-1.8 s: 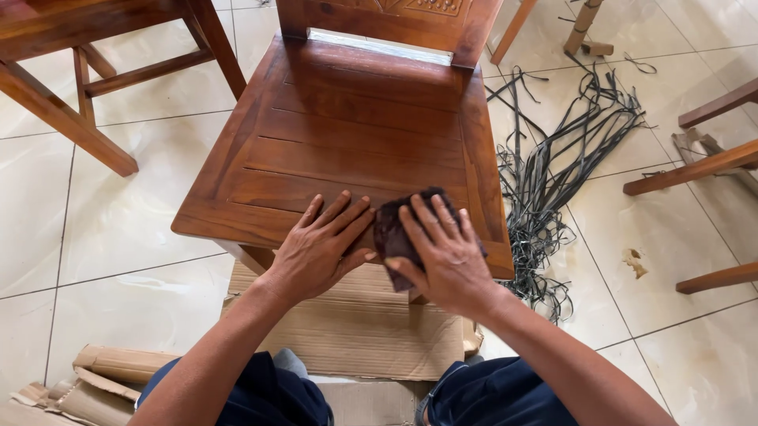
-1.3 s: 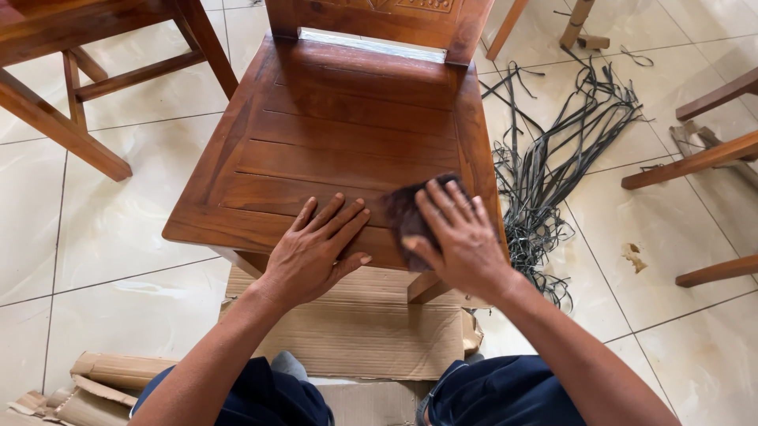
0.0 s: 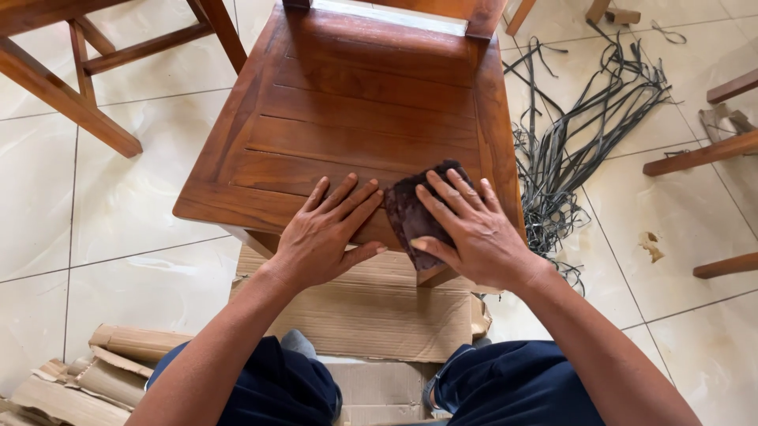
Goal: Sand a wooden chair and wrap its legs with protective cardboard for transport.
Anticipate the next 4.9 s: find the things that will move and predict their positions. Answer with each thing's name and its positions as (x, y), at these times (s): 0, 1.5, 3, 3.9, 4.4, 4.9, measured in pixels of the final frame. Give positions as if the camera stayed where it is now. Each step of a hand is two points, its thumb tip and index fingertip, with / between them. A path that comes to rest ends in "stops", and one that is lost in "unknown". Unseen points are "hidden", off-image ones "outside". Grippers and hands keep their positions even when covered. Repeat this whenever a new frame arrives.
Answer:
dark purple sanding pad: (428, 212) (347, 145) (438, 186) (435, 184) (423, 115) (405, 99)
left hand: (383, 250)/(377, 192) (249, 168)/(245, 150) (319, 206)/(305, 157) (327, 179)/(309, 148) (339, 198)/(331, 149) (316, 155)/(306, 117)
right hand: (418, 244)/(420, 188) (311, 166)/(341, 119) (418, 203)/(443, 157) (412, 207)/(435, 156) (399, 132)/(423, 91) (387, 122)/(400, 76)

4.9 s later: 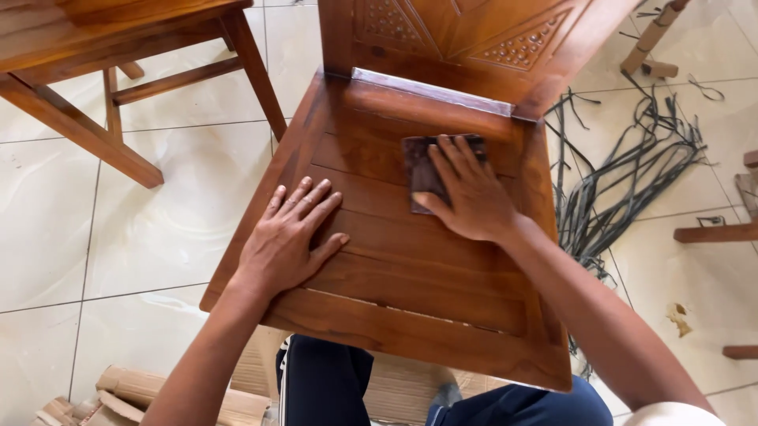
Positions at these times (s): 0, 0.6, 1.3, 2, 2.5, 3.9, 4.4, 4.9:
dark purple sanding pad: (441, 173) (352, 141) (444, 162) (484, 182) (467, 144) (512, 156) (549, 127) (524, 93)
left hand: (344, 236)/(335, 193) (343, 229)/(324, 180) (353, 232)/(342, 190) (434, 180)/(429, 145) (433, 173)/(427, 143) (439, 180)/(431, 141) (437, 162)/(425, 150) (440, 162)/(431, 147)
right hand: (421, 198)/(436, 147) (331, 169)/(346, 120) (421, 185)/(437, 139) (463, 206)/(479, 159) (441, 162)/(462, 123) (494, 170)/(508, 144) (563, 131)/(562, 134) (504, 117)/(502, 86)

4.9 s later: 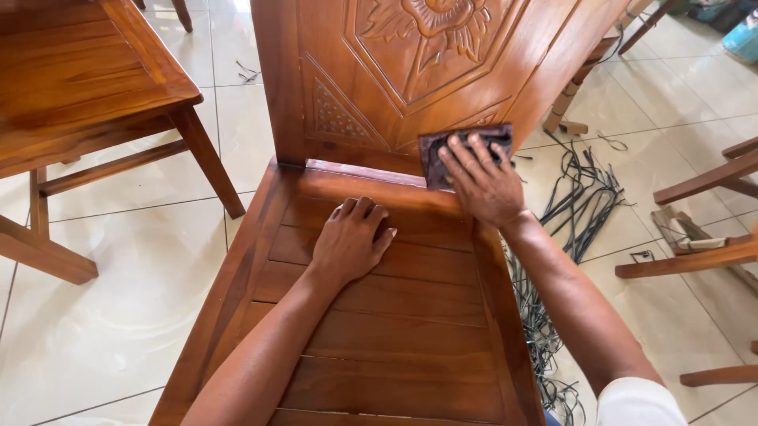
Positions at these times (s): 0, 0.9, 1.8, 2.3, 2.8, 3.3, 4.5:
dark purple sanding pad: (464, 155) (383, 143) (322, 132) (430, 111) (536, 77) (517, 81) outside
left hand: (392, 232)/(382, 216) (395, 232)/(383, 207) (398, 237)/(389, 211) (400, 245)/(389, 219) (403, 245)/(393, 216) (403, 240)/(393, 208) (407, 216)/(397, 193)
right hand: (450, 177)/(442, 151) (376, 178)/(356, 142) (319, 168)/(295, 131) (393, 139)/(416, 93) (481, 101)/(544, 56) (462, 108)/(513, 61) (508, 7)/outside

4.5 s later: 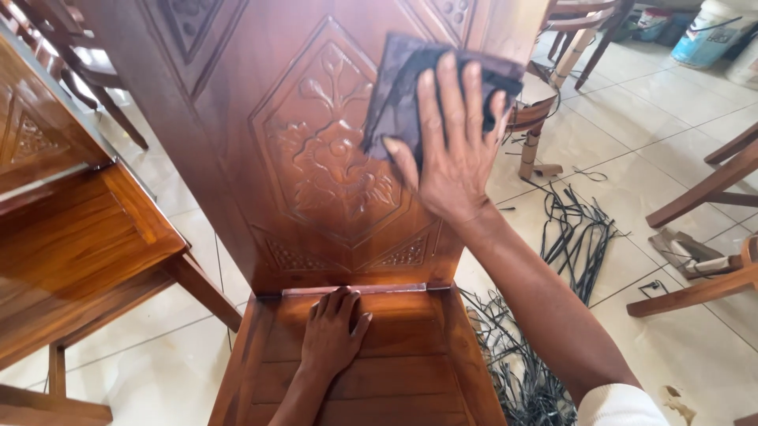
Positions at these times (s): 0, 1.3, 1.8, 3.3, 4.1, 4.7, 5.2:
dark purple sanding pad: (438, 102) (195, 31) (270, 240) (372, 249) (425, 216) (328, 218) (260, 266)
left hand: (366, 316)/(354, 293) (366, 317)/(352, 297) (367, 317)/(353, 296) (369, 315)/(355, 295) (369, 315)/(356, 293) (372, 312)/(357, 291) (389, 339)/(385, 321)
right hand: (389, 139)/(428, 79) (151, 40)/(192, 14) (267, 271)/(232, 243) (363, 273)/(356, 242) (394, 248)/(431, 202) (311, 258)/(305, 217) (282, 294)/(238, 275)

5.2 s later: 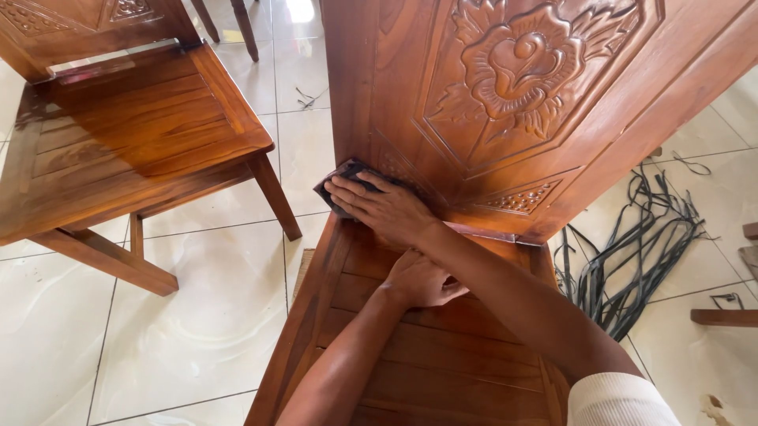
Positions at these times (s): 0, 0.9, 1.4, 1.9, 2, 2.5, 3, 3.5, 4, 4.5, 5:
dark purple sanding pad: (355, 189) (490, 246) (542, 265) (556, 314) (566, 347) (536, 382) (540, 394) (542, 401) (382, 407) outside outside
left hand: (467, 289)/(464, 271) (490, 303)/(468, 285) (495, 285)/(480, 267) (491, 279)/(474, 261) (490, 277)/(475, 260) (490, 273)/(476, 260) (483, 272)/(464, 257) (450, 394)/(440, 380) outside outside outside
right hand: (369, 222)/(335, 193) (469, 280)/(480, 229) (518, 284)/(552, 249) (531, 338)/(553, 286) (537, 376)/(558, 313) (501, 423)/(512, 351) (495, 418)/(513, 352) (495, 411)/(511, 342) outside/(365, 364) outside outside

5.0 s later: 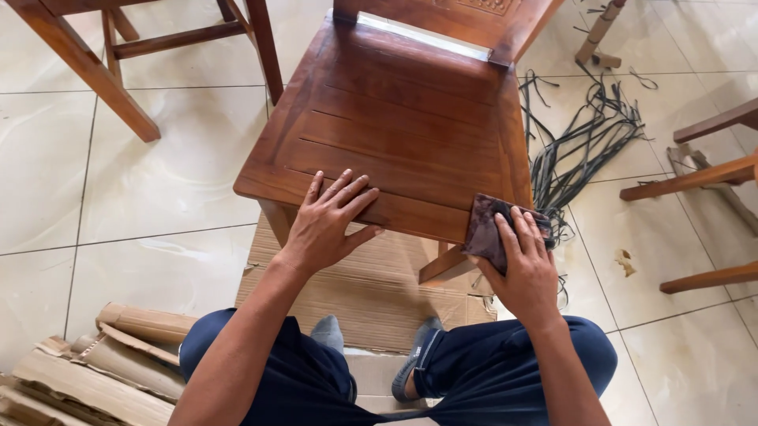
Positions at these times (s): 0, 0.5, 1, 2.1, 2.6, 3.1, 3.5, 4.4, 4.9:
dark purple sanding pad: (503, 234) (446, 239) (476, 292) (373, 235) stops
rolled brown cardboard piece: (154, 328) (154, 328) (154, 328) (154, 328) (154, 328) (154, 328) (154, 328) (154, 328) (193, 312)
left hand: (377, 230)/(372, 189) (384, 230)/(382, 192) (384, 225)/(381, 191) (381, 211)/(350, 164) (384, 210)/(354, 161) (376, 187)/(348, 140) (364, 220)/(340, 179) (268, 334)/(256, 311) (270, 286)/(262, 275)
right hand: (470, 260)/(494, 215) (442, 268)/(433, 236) (462, 299)/(473, 281) (531, 222)/(544, 211) (517, 197)/(525, 182) (506, 183)/(515, 164) (491, 246)/(480, 233) (327, 293)/(320, 293) (347, 287)/(341, 287)

